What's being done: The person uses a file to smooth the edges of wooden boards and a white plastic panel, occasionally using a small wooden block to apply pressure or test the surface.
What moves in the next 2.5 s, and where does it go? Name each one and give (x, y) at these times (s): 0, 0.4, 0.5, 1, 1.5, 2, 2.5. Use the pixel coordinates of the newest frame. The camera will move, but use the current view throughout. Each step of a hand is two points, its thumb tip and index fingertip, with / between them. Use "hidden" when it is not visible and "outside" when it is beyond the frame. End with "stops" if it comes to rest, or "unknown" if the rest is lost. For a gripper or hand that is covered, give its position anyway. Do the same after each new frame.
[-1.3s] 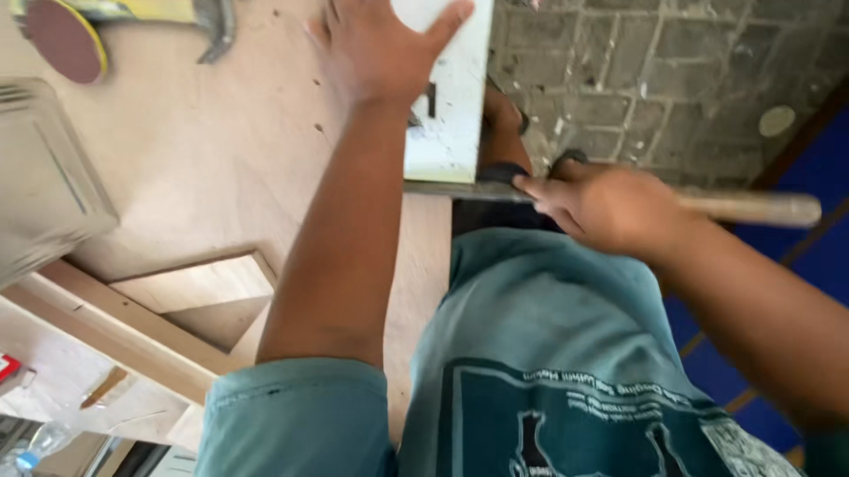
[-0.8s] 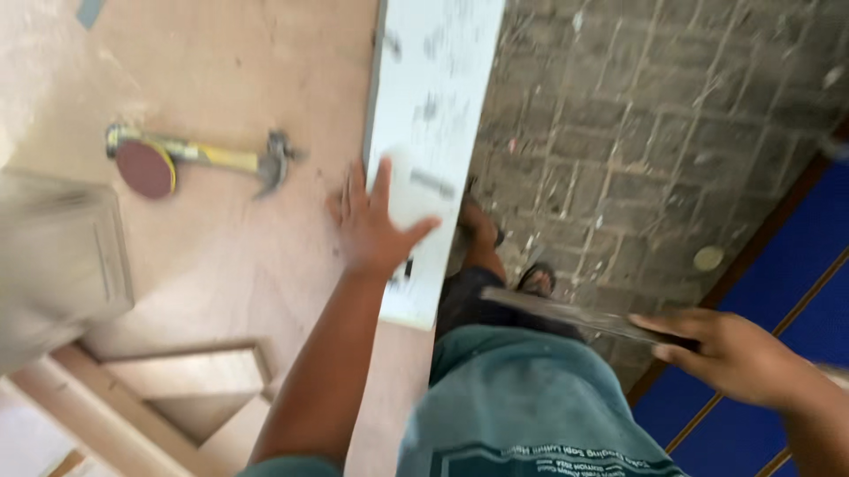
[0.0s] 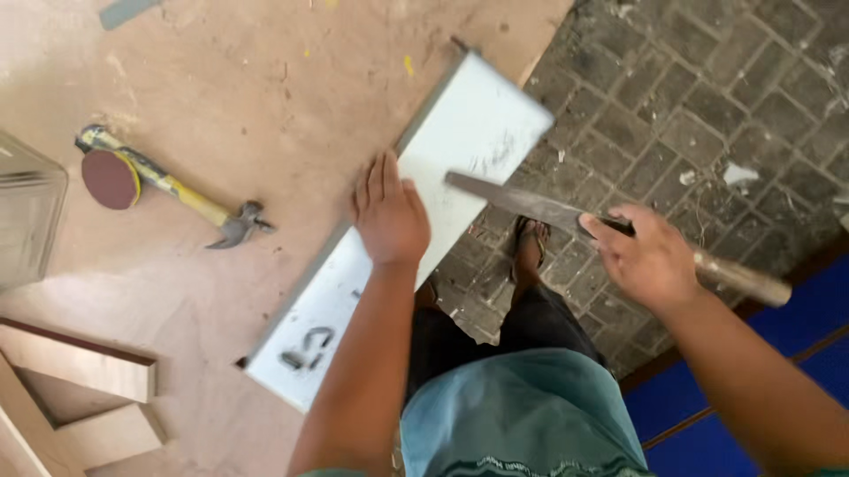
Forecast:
long metal file with wooden handle: (613, 231) (619, 162) (597, 135) (595, 146) (590, 155) (536, 199) (542, 171)
white rectangular panel: (401, 228) (407, 218) (405, 213) (397, 226) (399, 228) (350, 295) (328, 316)
left hand: (403, 184)/(386, 153) (402, 181)/(383, 153) (401, 183)/(382, 155) (400, 183)/(381, 155) (416, 184)/(379, 157) (388, 248)/(351, 222) (353, 260)/(306, 258)
right hand: (591, 238)/(595, 207) (597, 171)/(584, 153) (582, 160)/(569, 143) (572, 163)/(561, 150) (589, 168)/(577, 132) (528, 212)/(536, 217) (548, 180)/(515, 151)

